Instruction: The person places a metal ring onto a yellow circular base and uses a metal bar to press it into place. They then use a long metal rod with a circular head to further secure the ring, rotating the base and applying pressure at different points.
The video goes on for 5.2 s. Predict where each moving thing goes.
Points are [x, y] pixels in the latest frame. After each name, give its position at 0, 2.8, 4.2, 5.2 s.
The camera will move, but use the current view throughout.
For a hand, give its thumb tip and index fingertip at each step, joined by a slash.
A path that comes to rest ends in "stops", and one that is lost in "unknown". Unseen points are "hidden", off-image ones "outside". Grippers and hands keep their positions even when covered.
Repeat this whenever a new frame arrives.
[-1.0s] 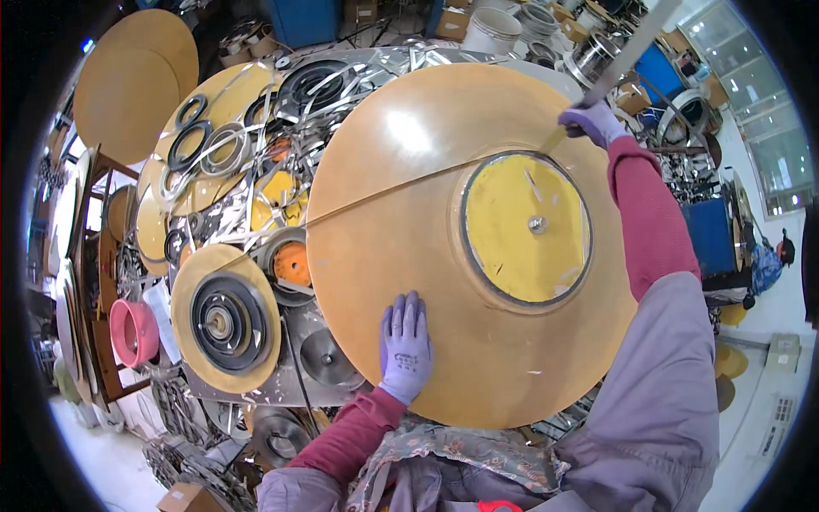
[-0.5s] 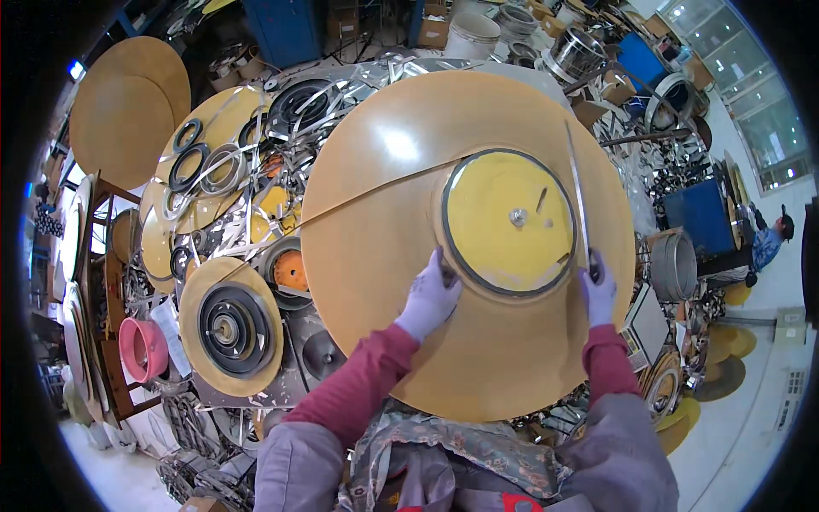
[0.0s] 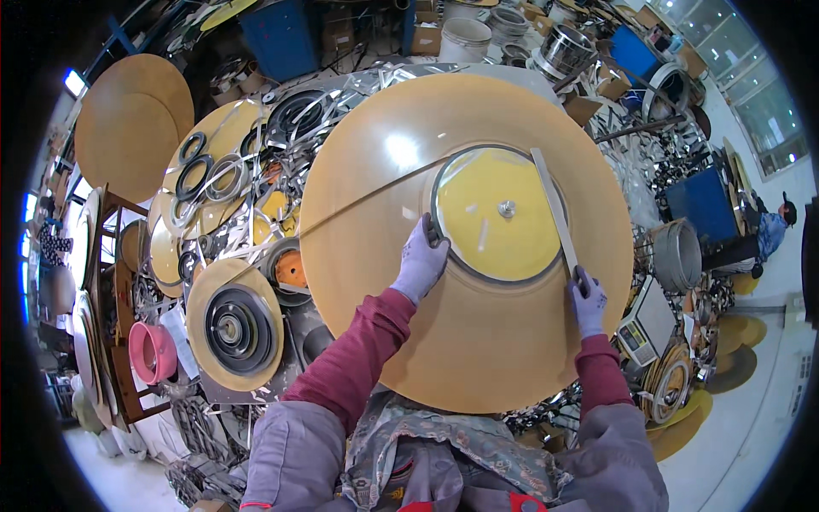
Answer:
long flat metal bar: [558, 220] hidden [280, 261] [257, 342]
thin metal strip: hidden hidden [387, 364] [279, 394]

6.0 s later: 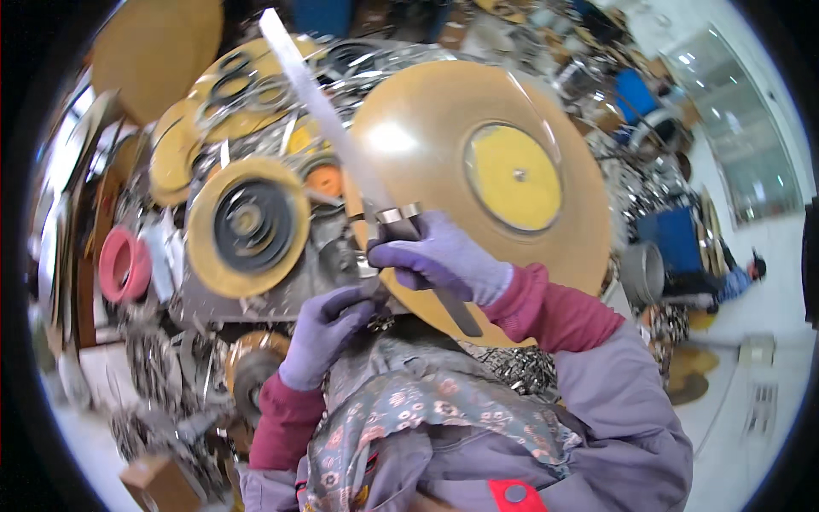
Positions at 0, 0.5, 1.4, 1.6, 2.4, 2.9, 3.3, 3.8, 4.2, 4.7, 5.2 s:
long flat metal bar: [365, 179] [501, 203] [315, 180] [292, 179] [605, 272] [656, 263] [617, 168] [543, 65] [554, 66] [487, 156] [483, 155]
thin metal strip: [384, 224] [416, 218] [447, 191] [449, 184] [440, 169] [418, 161] [407, 166] [434, 181] [424, 180] [416, 196] [414, 169]
left hand: [368, 308]/[369, 288] [207, 248]/[216, 230] [419, 250]/[432, 240] [418, 235]/[436, 224] [418, 208]/[419, 188] [328, 213]/[325, 199] [371, 244]/[368, 220] [398, 291]/[399, 259] [379, 267]/[382, 234] [421, 297]/[428, 264] [466, 236]/[464, 210]
right hand: [379, 254]/[383, 251] [554, 291]/[547, 273] [294, 184]/[290, 171] [295, 176]/[292, 176] [598, 298]/[601, 298] [596, 258]/[591, 251] [495, 201]/[485, 193] [499, 99]/[496, 98] [519, 84]/[514, 80] [508, 207]/[512, 189] [500, 209]/[504, 192]

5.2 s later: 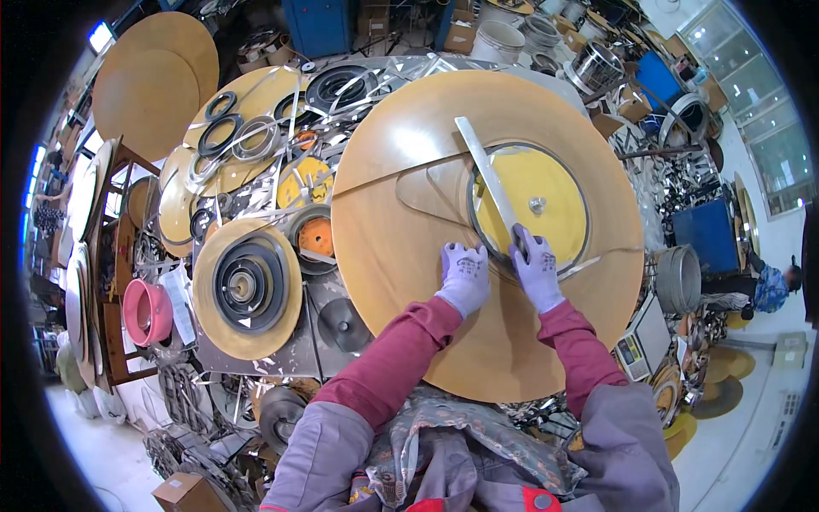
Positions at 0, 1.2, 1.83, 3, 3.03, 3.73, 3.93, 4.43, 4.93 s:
long flat metal bar: [493, 186] [518, 184] [513, 182] [255, 232] [254, 234] [649, 294] [682, 320] [674, 272] [540, 77]
thin metal strip: [416, 209] [459, 180] [441, 189] hidden hidden hidden hidden hidden hidden
thin metal strip: hidden hidden hidden hidden hidden [441, 264] [432, 268] [428, 208] [435, 211]
left hand: [479, 280]/[476, 250] [451, 220]/[448, 211] [410, 219]/[409, 212] [405, 317]/[396, 302] [402, 315]/[392, 298] [402, 372]/[399, 339] [396, 356]/[390, 319] [390, 248]/[387, 232] [405, 251]/[400, 238]
right hand: [515, 248]/[520, 227] [527, 240]/[534, 223] [523, 239]/[530, 221] [268, 222]/[266, 219] [269, 224]/[268, 222] [635, 327]/[636, 330] [665, 328]/[662, 328] [605, 299]/[598, 288] [502, 123]/[497, 119]

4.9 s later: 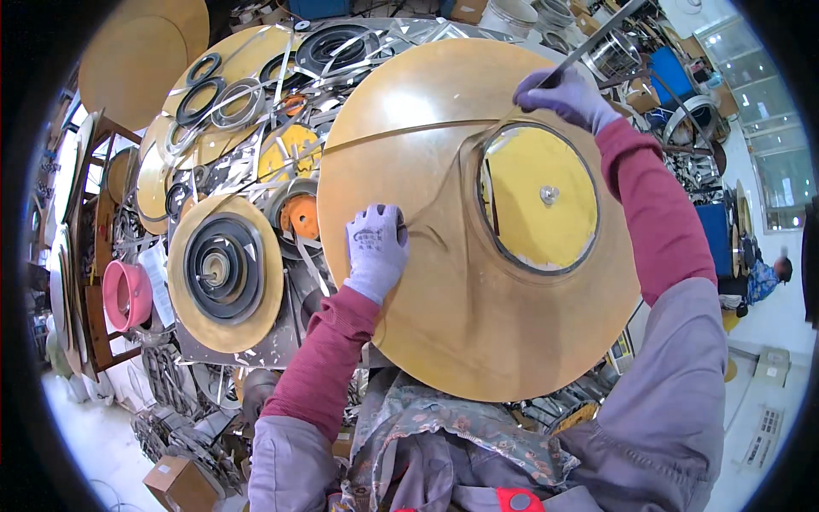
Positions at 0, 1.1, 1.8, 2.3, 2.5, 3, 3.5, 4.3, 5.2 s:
long flat metal bar: [573, 58] [532, 162] [525, 170] [525, 171] [524, 172] [517, 170] [479, 177] [245, 210] [628, 278]
thin metal strip: [438, 192] [448, 179] [445, 189] [443, 194] [432, 219] hidden hidden hidden hidden
thin metal strip: hidden hidden hidden hidden hidden hidden [324, 478] [374, 298] [452, 172]
left hand: [401, 236]/[396, 220] [414, 220]/[413, 210] [412, 237]/[409, 228] [409, 238]/[405, 234] [404, 241]/[400, 236] [355, 388]/[354, 381] [317, 493]/[305, 494] [414, 263]/[440, 245] [430, 205]/[430, 185]
right hand: [524, 101]/[518, 96] [535, 222]/[549, 203] [532, 230]/[545, 210] [531, 232]/[545, 212] [531, 232]/[544, 213] [533, 230]/[542, 209] [508, 245]/[516, 217] [250, 207]/[249, 203] [631, 319]/[627, 320]

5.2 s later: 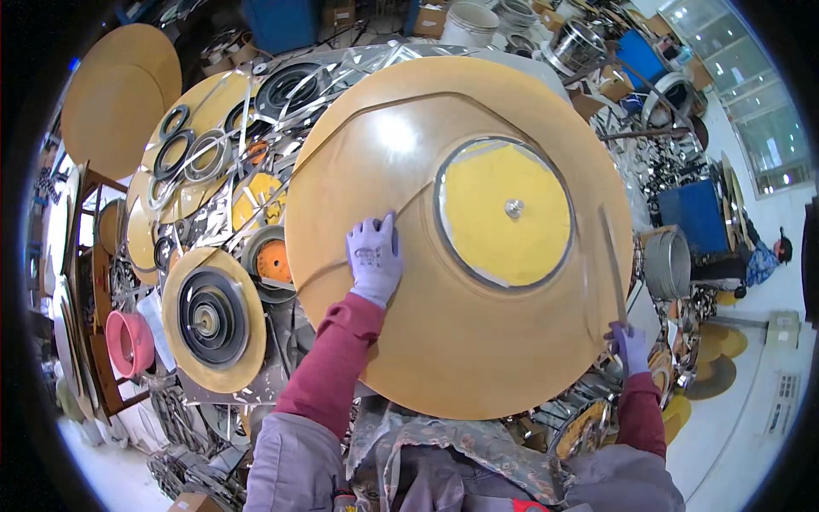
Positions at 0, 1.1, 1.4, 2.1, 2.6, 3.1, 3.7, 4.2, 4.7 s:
long flat metal bar: [614, 275] [694, 253] [643, 253] [551, 47] [683, 245] [586, 282] [492, 178] [488, 180] [484, 181]
thin metal strip: [412, 200] [442, 255] [441, 269] [380, 219] [419, 277] [390, 199] [426, 180] hidden hidden
left hand: [395, 236]/[392, 216] [430, 217]/[427, 187] [397, 228]/[401, 208] [339, 289]/[335, 262] [403, 361]/[392, 342] [346, 258]/[344, 248] [421, 214]/[421, 207] [427, 199]/[426, 193] [427, 190]/[424, 182]
right hand: [622, 317]/[619, 318] [644, 269]/[638, 262] [572, 294]/[562, 287] [521, 79]/[520, 79] [642, 228]/[638, 231] [568, 298]/[564, 269] [505, 234]/[511, 217] [503, 238]/[509, 219] [503, 243]/[509, 223]

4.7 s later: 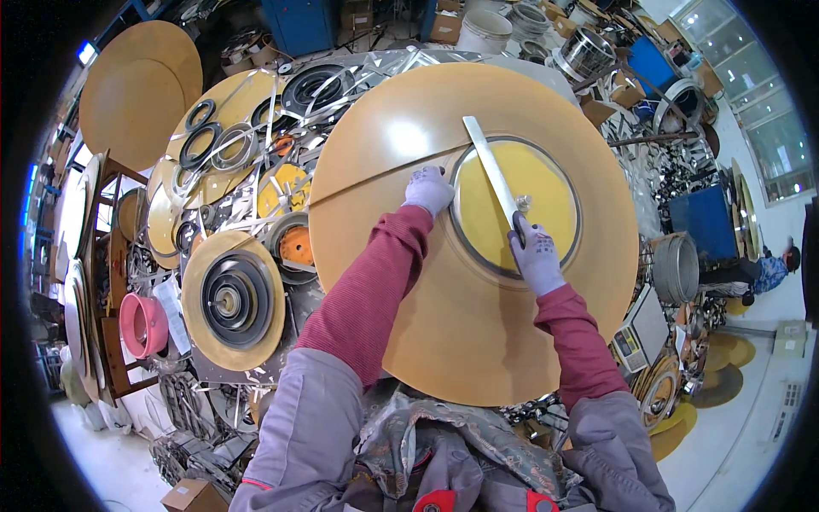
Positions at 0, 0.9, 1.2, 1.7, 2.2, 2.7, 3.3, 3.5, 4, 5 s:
long flat metal bar: [495, 177] [490, 192] [463, 214] [554, 241] [531, 257] [521, 269] [479, 127] [495, 64] [613, 85] [595, 323]
small round steel coil: [330, 333] [330, 333] [330, 333] [327, 339] [313, 372] [398, 329] [387, 300] [394, 308] [404, 319] [404, 319]
left hand: [442, 185]/[440, 178] [394, 346]/[395, 319] [339, 386]/[330, 361] [357, 351]/[316, 298] [349, 378]/[318, 337] [435, 336]/[403, 294] [438, 324]/[396, 268] [439, 328]/[394, 284] [325, 380]/[286, 358] [349, 419]/[357, 391]
right hand: [512, 235]/[518, 217] [516, 251]/[518, 225] [508, 288]/[507, 258] [568, 322]/[577, 295] [546, 324]/[553, 292] [547, 332]/[548, 306] [425, 193]/[411, 188] [464, 119]/[454, 114] [589, 108]/[589, 108] [580, 342]/[580, 345]

